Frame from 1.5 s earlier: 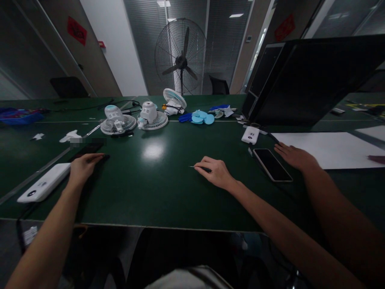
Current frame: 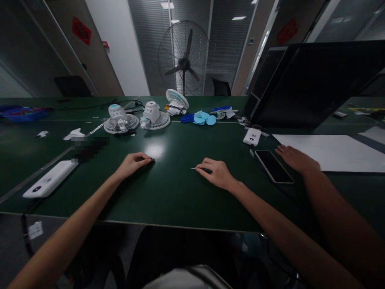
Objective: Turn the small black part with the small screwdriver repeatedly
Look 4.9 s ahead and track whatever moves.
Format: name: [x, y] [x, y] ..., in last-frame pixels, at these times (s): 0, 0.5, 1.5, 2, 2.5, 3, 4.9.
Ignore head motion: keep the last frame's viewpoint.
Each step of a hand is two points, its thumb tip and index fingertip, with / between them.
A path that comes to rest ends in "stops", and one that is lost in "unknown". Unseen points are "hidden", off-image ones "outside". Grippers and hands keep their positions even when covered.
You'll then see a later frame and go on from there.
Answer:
small black-handled screwdriver: [202, 169] [201, 172] [199, 172] [198, 173] [193, 175] [196, 171] [203, 163]
small black part: [149, 161] [183, 169] [182, 171] [181, 171] [180, 171] [181, 170] [113, 156]
left hand: [152, 161]/[151, 161] [185, 173]/[187, 168] [187, 175]/[189, 173] [187, 175]/[189, 172] [187, 175]/[187, 173] [187, 176]/[187, 171] [107, 156]/[107, 153]
right hand: [199, 171]/[196, 169] [199, 174]/[195, 171] [195, 173]/[191, 170] [194, 174]/[190, 171] [191, 176]/[187, 172] [194, 170]/[190, 165] [200, 163]/[198, 160]

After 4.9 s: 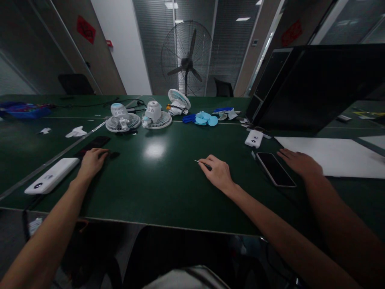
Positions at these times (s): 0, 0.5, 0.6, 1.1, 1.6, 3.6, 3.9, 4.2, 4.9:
small black-handled screwdriver: [204, 164] [203, 164] [203, 164] [203, 164] [203, 164] [202, 165] [202, 165] [199, 171] [199, 173]
small black part: [114, 155] [114, 155] [114, 155] [114, 154] [113, 155] hidden [126, 151] [171, 167] [181, 171]
right hand: [201, 164]/[199, 161] [200, 164]/[198, 162] [200, 164]/[198, 162] [200, 165]/[198, 162] [200, 165]/[199, 162] [200, 165]/[198, 163] [199, 166]/[198, 164] [196, 172]/[194, 170] [197, 174]/[195, 173]

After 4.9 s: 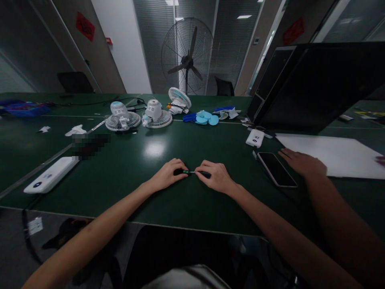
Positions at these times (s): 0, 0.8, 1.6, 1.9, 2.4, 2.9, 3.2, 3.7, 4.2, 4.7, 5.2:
small black-handled screwdriver: [200, 173] [199, 173] [206, 166] [205, 166] [203, 164] [204, 165] [203, 165] [203, 164] [203, 165] [204, 168] [203, 172]
small black part: [182, 171] [181, 171] [160, 166] [126, 150] [125, 151] [125, 151] [125, 151] [125, 151] [126, 150] [162, 163] [184, 171]
left hand: [187, 176]/[189, 173] [187, 177]/[188, 173] [159, 169]/[163, 167] [129, 153]/[128, 150] [120, 157]/[117, 156] [118, 150]/[116, 146] [121, 150]/[121, 147] [126, 152]/[124, 149] [126, 152]/[124, 149] [166, 166]/[167, 163] [188, 175]/[190, 172]
right hand: [198, 174]/[196, 173] [197, 174]/[194, 173] [202, 166]/[198, 164] [212, 158]/[202, 164] [210, 160]/[202, 154] [208, 159]/[201, 160] [208, 159]/[201, 161] [207, 160]/[202, 162] [206, 161]/[202, 163] [201, 170]/[198, 167] [201, 173]/[198, 172]

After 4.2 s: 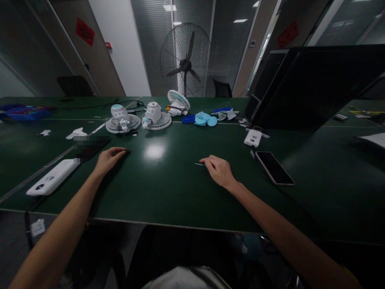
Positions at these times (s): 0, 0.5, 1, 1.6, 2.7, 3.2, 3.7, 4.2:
small black-handled screwdriver: [203, 165] [203, 167] [203, 171] [200, 172] [200, 170] [198, 174] [202, 171] [203, 169]
small black part: [126, 152] [162, 164] [183, 170] [183, 171] [184, 171] [183, 172] [184, 175] [128, 151]
left hand: [127, 153]/[125, 150] [166, 166]/[167, 163] [188, 175]/[189, 172] [189, 176]/[191, 173] [188, 176]/[190, 173] [188, 177]/[190, 173] [185, 178]/[189, 175] [128, 154]/[129, 150]
right hand: [206, 160]/[201, 163] [200, 170]/[198, 166] [201, 173]/[198, 171] [198, 174]/[194, 172] [197, 171]/[193, 168] [195, 175]/[192, 172] [199, 171]/[195, 169] [201, 170]/[197, 167]

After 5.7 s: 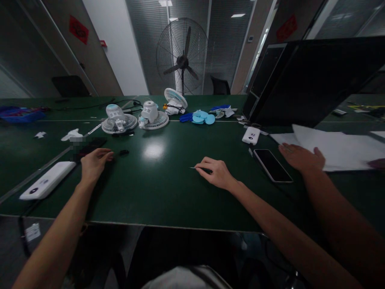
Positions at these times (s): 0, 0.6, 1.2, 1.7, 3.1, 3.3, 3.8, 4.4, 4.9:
small black part: [123, 153] [123, 153] [125, 152] [124, 152] [125, 152] [125, 153] [127, 152] [178, 173] [179, 175]
left hand: [114, 154]/[112, 151] [120, 153]/[117, 150] [123, 152]/[121, 151] [123, 151]/[121, 150] [125, 152]/[122, 151] [125, 153]/[123, 152] [129, 151]/[125, 151] [184, 177]/[186, 174] [185, 179]/[186, 176]

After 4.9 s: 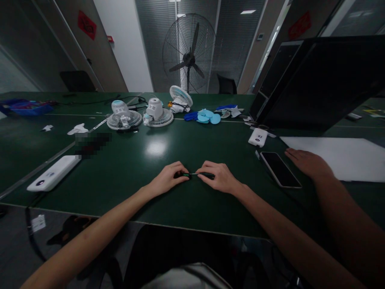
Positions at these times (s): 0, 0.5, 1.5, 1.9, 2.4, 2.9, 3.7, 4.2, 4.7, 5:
small black-handled screwdriver: [203, 175] [202, 175] [192, 174] [197, 179] [197, 175] [206, 169] stops
small black part: [182, 174] [182, 175] [183, 175] [182, 175] [183, 176] [140, 152] [119, 149] stops
left hand: [188, 179]/[190, 176] [188, 179]/[190, 177] [190, 182]/[189, 179] [189, 181]/[189, 178] [191, 183]/[189, 179] [142, 154]/[144, 151] [112, 154]/[112, 153] [114, 147]/[112, 144] [121, 149]/[120, 147] [122, 149]/[120, 147]
right hand: [200, 177]/[196, 174] [199, 177]/[196, 175] [194, 176]/[195, 177] [194, 180]/[196, 180] [193, 175]/[193, 175] [201, 167]/[201, 168] stops

